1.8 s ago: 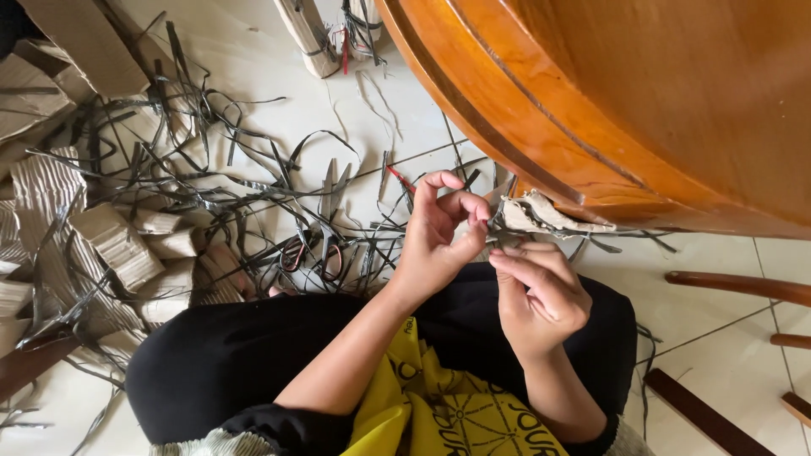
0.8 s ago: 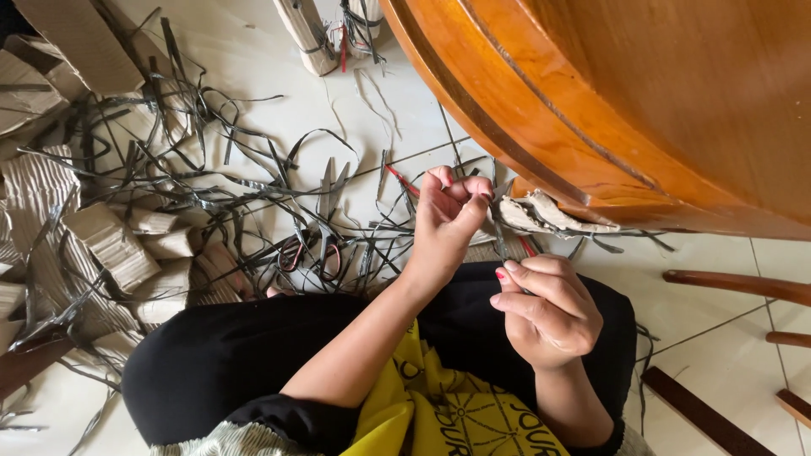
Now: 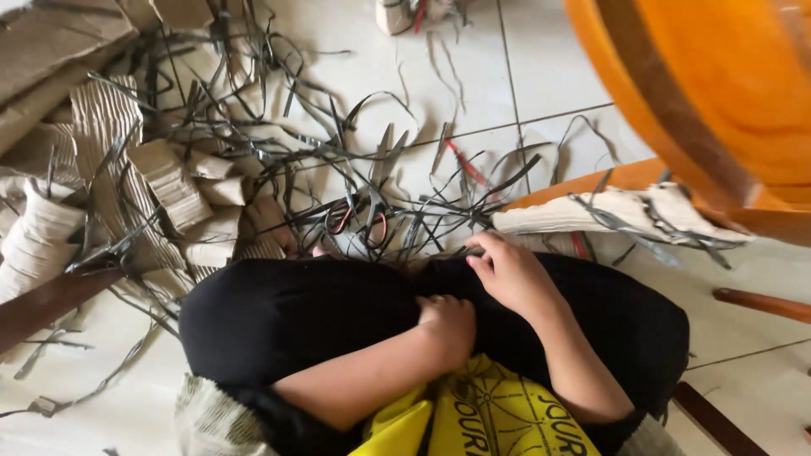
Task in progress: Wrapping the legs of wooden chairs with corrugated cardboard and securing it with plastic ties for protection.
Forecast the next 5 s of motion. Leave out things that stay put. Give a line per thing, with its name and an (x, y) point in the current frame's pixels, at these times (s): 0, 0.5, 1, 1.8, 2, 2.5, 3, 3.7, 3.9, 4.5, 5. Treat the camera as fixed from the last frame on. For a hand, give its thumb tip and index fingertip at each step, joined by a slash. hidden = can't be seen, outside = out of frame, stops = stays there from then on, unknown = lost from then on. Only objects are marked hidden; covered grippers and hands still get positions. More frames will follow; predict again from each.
gray plastic tie: hidden (431, 218) (466, 236) (535, 296) (543, 268) (580, 243) (555, 215) (558, 254) (566, 259) (568, 262) (558, 254)
left hand: (464, 338)/(458, 308) (467, 344)/(460, 294) (472, 332)/(462, 301) (542, 274)/(538, 258) (550, 286)/(544, 276) (527, 262)/(535, 248) (540, 196)/(564, 177) (544, 266)/(540, 260) (551, 264)/(558, 263) (558, 261)/(566, 258) (556, 260)/(560, 257)
right hand: (472, 265)/(469, 251) (430, 223)/(434, 216) (457, 237)/(462, 235) (551, 330)/(554, 337) (537, 323)/(544, 301) (614, 264)/(609, 258) (570, 214)/(578, 206) (573, 260)/(569, 256) (555, 272)/(552, 267) (578, 263)/(591, 249) (556, 245)/(557, 250)

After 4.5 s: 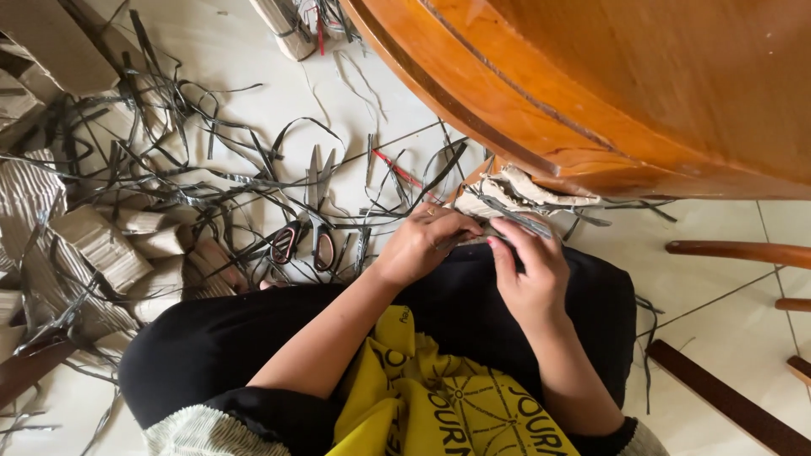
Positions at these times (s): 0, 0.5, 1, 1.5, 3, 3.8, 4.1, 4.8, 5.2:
gray plastic tie: (480, 234) (475, 230) (473, 230) (474, 232) (469, 214) (451, 205) (454, 203) (459, 208) (458, 210)
left hand: (474, 236)/(480, 232) (472, 235)/(474, 232) (471, 244)/(469, 247) (463, 236)/(463, 246) (470, 206)/(466, 194) (464, 214)/(461, 221) (461, 208)/(456, 220) (457, 220)/(435, 201) (454, 219)/(427, 187)
right hand: (488, 234)/(495, 218) (477, 222)/(476, 226) (478, 232)/(490, 225) (482, 235)/(487, 228) (496, 221)/(492, 231) (442, 210)/(442, 201) (449, 217)/(450, 217) (462, 210)/(455, 209) (462, 212)/(458, 213)

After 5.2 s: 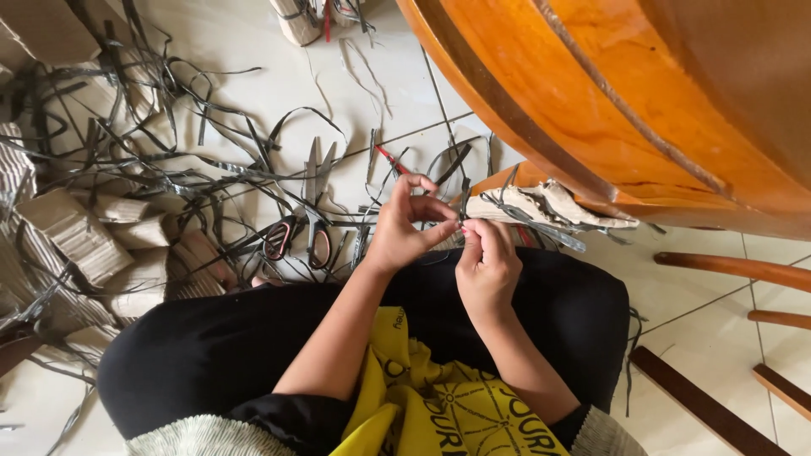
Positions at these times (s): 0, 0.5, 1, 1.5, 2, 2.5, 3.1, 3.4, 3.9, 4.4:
dark plastic tie: (455, 161) (455, 161) (455, 161) (455, 161) (455, 161) (455, 161) (455, 161) (455, 161) (421, 178) (471, 234)
left hand: (455, 225)/(429, 190) (455, 227)/(435, 185) (458, 207)/(438, 187) (416, 263)/(424, 275) (467, 371)/(469, 373) (468, 362)/(467, 362) (443, 342)/(442, 341) (425, 320)/(419, 322) (402, 192)/(412, 188) (431, 254)/(437, 252)
right hand: (466, 220)/(462, 221) (460, 227)/(461, 224) (477, 242)/(504, 272) (458, 271)/(467, 262) (409, 231)/(413, 231) (411, 230)/(403, 224) (414, 246)/(414, 227) (406, 246)/(406, 225) (431, 287)/(414, 268) (486, 224)/(470, 233)

